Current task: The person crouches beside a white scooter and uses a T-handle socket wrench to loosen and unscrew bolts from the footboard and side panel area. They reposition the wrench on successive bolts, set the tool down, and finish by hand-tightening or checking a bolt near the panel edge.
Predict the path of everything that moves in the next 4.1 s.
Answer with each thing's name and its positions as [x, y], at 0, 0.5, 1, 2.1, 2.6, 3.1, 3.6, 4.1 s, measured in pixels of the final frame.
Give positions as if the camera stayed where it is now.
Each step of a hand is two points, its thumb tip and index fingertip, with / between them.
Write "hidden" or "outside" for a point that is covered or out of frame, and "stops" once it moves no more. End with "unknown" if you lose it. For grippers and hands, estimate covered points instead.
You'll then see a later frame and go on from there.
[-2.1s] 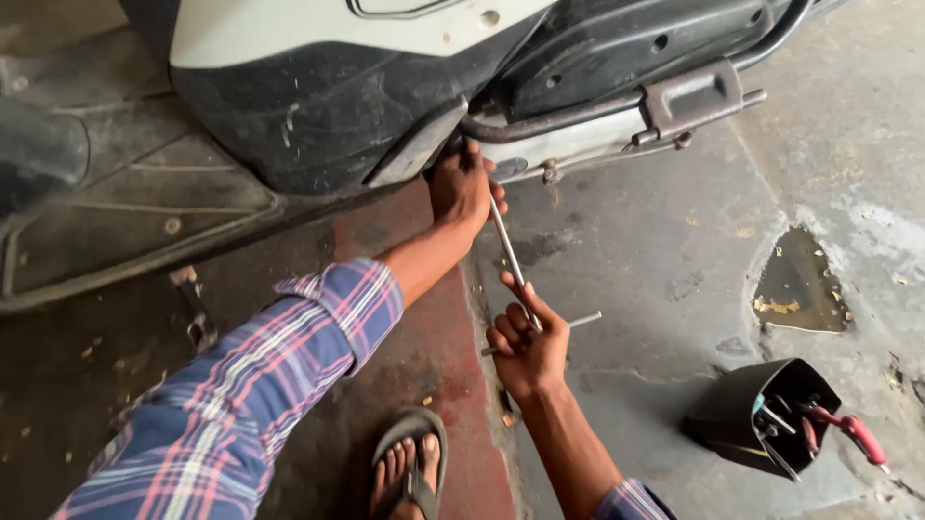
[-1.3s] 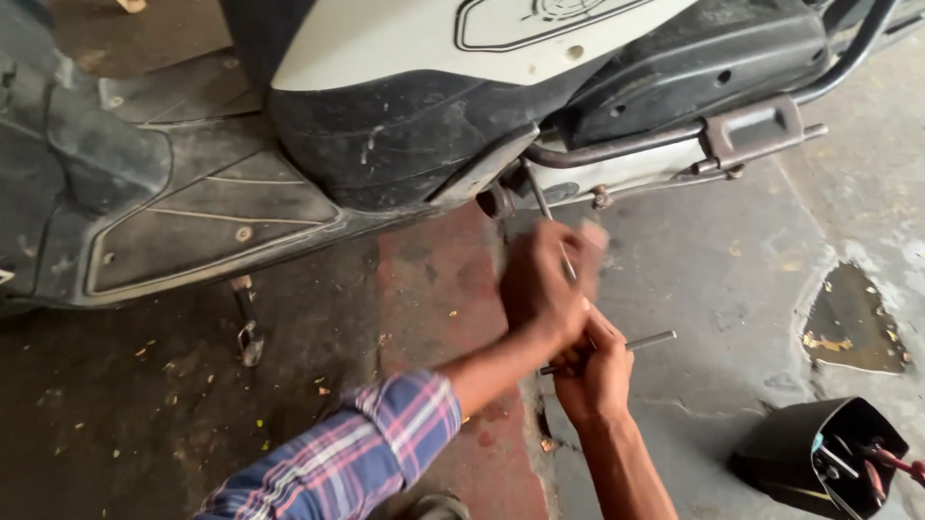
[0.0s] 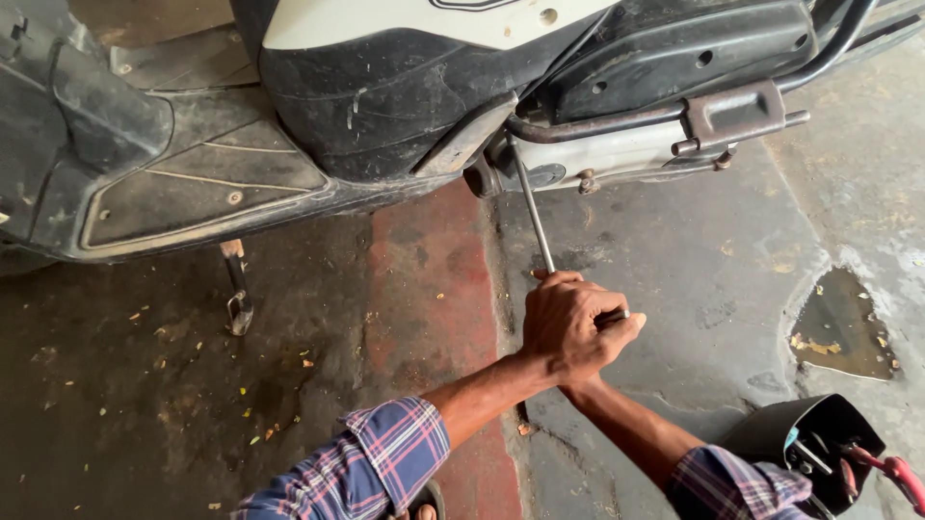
metal T-handle socket wrench: [541, 238] [546, 241] [554, 250] [532, 209] [565, 243] [588, 241] [584, 244] [577, 236]
left hand: [641, 321]/[609, 336] [650, 317]/[625, 335] [691, 371]/[660, 318] [590, 284]/[571, 317] [524, 250]/[527, 242] [582, 201]/[597, 210] [580, 204]/[592, 209] [576, 213]/[578, 204]
right hand: [568, 307]/[541, 288] [587, 313]/[566, 302] [573, 304]/[552, 283] [580, 319]/[563, 282] [607, 310]/[594, 259] [620, 294]/[585, 290] [607, 293]/[579, 284] [606, 287]/[578, 278]

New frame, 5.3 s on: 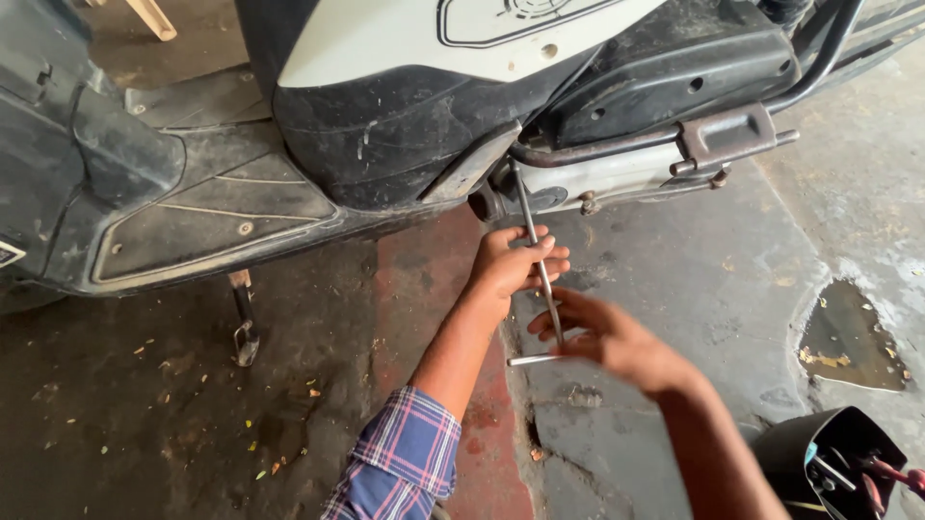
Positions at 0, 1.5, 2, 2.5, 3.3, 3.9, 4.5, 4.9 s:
metal T-handle socket wrench: [541, 267] [544, 266] [543, 272] [543, 273] [544, 272] [525, 284] [663, 288] [825, 312]
left hand: [549, 239]/[548, 233] [534, 228]/[546, 227] [544, 224]/[549, 228] [544, 224]/[541, 221] [517, 204]/[524, 204] [502, 180]/[505, 186] [511, 179]/[502, 184] [639, 233]/[656, 239]
right hand: [558, 346]/[542, 289] [551, 297]/[537, 298] [548, 297]/[536, 301] [549, 299]/[538, 302] [553, 296]/[538, 294] [529, 305]/[530, 322] [761, 271]/[680, 305] outside/[793, 296]

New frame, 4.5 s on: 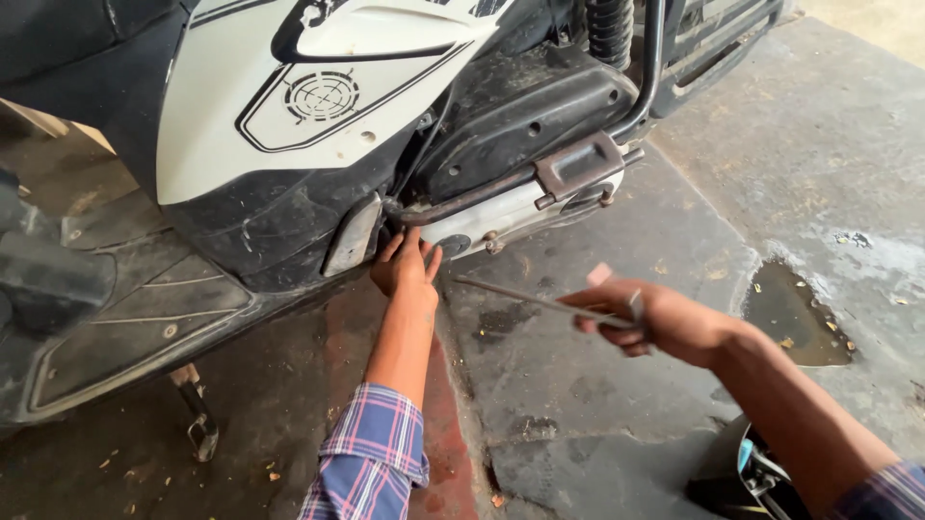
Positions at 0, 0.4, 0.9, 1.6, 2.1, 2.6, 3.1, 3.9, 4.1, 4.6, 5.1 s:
metal T-handle socket wrench: [542, 302] [652, 300] [577, 295] [574, 294] [551, 296] [526, 285] [524, 284] [520, 295] [514, 294] [525, 284] [526, 289]
left hand: [416, 226]/[410, 233] [520, 255]/[546, 255] [561, 253]/[547, 236] [558, 257]/[537, 238] [550, 270]/[537, 256] [682, 346]/[597, 377] [625, 358]/[622, 358] [494, 310]/[501, 313] [509, 286]/[515, 288] [521, 267]/[531, 278] [529, 271]/[532, 269]
right hand: [608, 272]/[568, 312] [780, 312]/[638, 289] [609, 326]/[587, 313] [608, 318]/[587, 313] [568, 325]/[550, 317] [553, 337]/[529, 315] [535, 360]/[547, 314] [543, 348]/[534, 295] [538, 390]/[505, 328] [542, 318]/[545, 328] [590, 321]/[552, 313]

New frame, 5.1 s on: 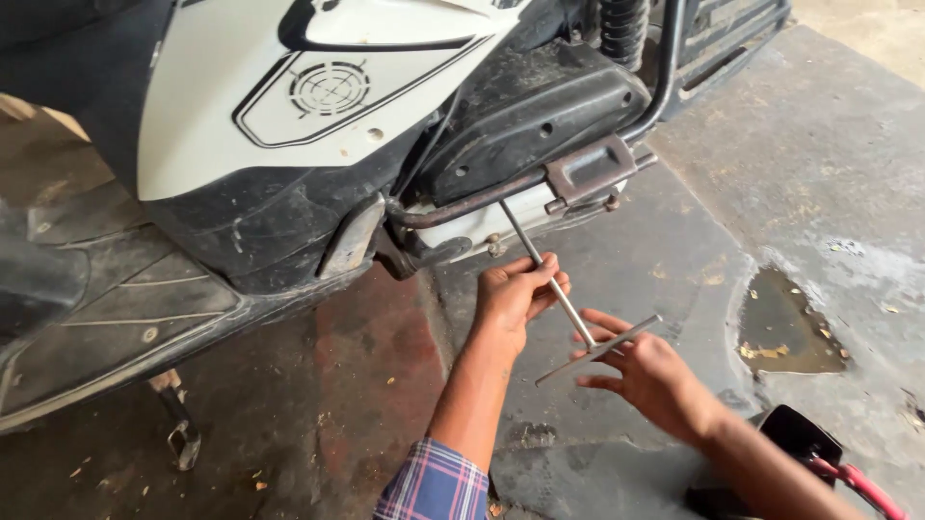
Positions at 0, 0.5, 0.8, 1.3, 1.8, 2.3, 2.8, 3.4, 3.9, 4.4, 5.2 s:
metal T-handle socket wrench: [552, 282] [540, 282] [536, 277] [539, 288] [535, 287] [541, 283] [544, 284] [548, 291] [555, 291] [544, 303] [554, 301]
left hand: [553, 263]/[556, 262] [539, 257]/[549, 260] [527, 254]/[533, 240] [536, 258]/[545, 260] [533, 256]/[536, 259] [529, 251]/[537, 252] [520, 250]/[532, 244] [545, 255]/[540, 249] [553, 255]/[546, 251] [538, 258]/[541, 259] [552, 261]/[548, 264]
right hand: [627, 319]/[579, 309] [606, 355]/[576, 327] [592, 278]/[567, 301] [550, 330]/[563, 329] [539, 323]/[551, 323] [541, 296]/[538, 306] [548, 304]/[542, 309] [552, 311]/[561, 313] [549, 313]/[563, 318] [559, 314]/[549, 312] [551, 327]/[565, 329]

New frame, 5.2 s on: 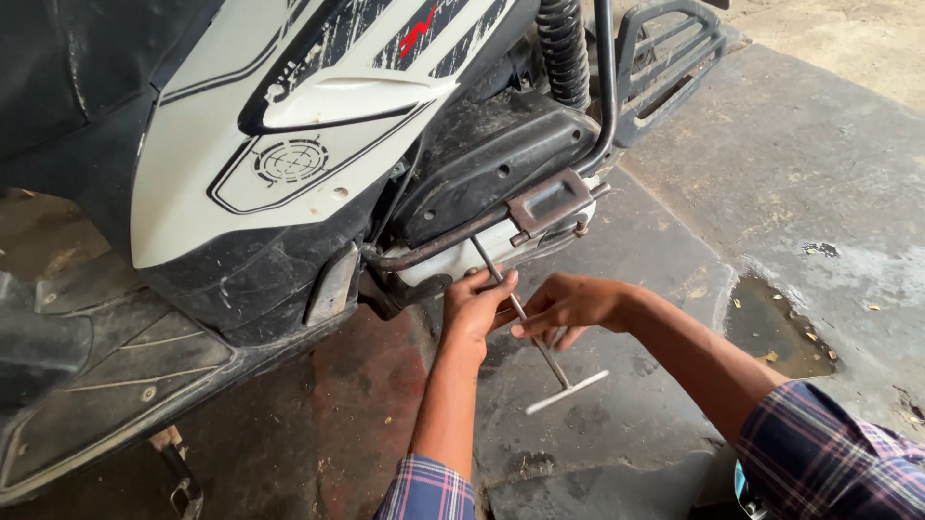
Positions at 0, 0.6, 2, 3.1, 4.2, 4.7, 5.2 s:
metal T-handle socket wrench: [522, 313] [525, 312] [517, 318] [526, 318] [672, 274] [662, 258] [668, 260]
left hand: [516, 275]/[515, 278] [503, 270]/[513, 267] [502, 280]/[501, 269] [506, 273]/[511, 272] [658, 252]/[639, 245] [580, 228]/[569, 208] [580, 230]/[556, 202]
right hand: [519, 338]/[536, 339] [526, 330]/[523, 337] [517, 331]/[523, 346] [531, 347]/[534, 352] [727, 312]/[695, 300] [687, 286]/[661, 283] [683, 285]/[662, 278]

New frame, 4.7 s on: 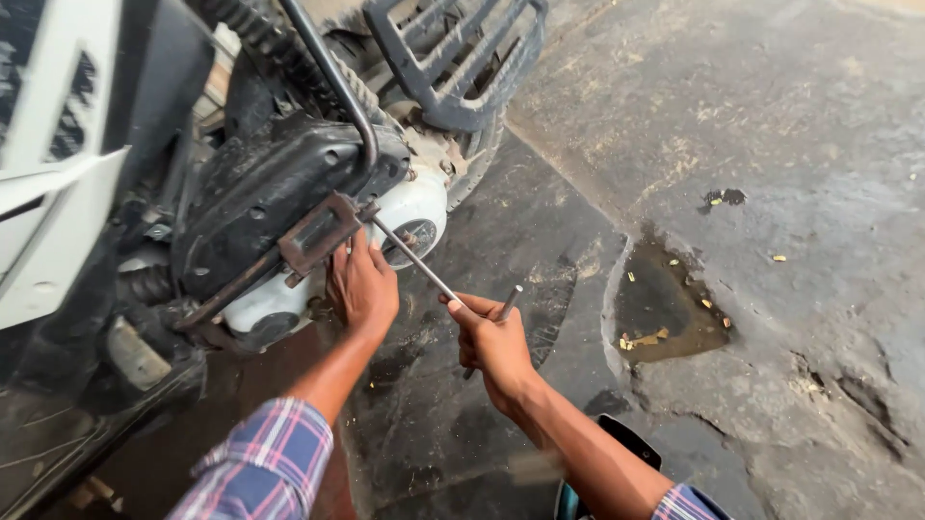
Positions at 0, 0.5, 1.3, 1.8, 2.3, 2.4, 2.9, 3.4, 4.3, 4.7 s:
metal T-handle socket wrench: [429, 274] [437, 275] [435, 268] [414, 287] [417, 291] [405, 293] [392, 307] [372, 309] [396, 320] [391, 322]
left hand: [376, 247]/[364, 227] [401, 242]/[374, 216] [396, 238]/[371, 211] [390, 255]/[378, 235] [536, 319]/[507, 360] [529, 336]/[496, 351] [449, 350]/[441, 366] [372, 311]/[394, 311] [402, 296]/[404, 301] [392, 291]/[394, 294]
right hand: [454, 301]/[440, 299] [452, 299]/[437, 294] [452, 292]/[439, 294] [436, 308]/[417, 305] [454, 331]/[436, 308] [440, 339]/[429, 309] [440, 340]/[442, 303] [430, 363]/[397, 301] [386, 343]/[398, 349] [379, 340]/[401, 339]

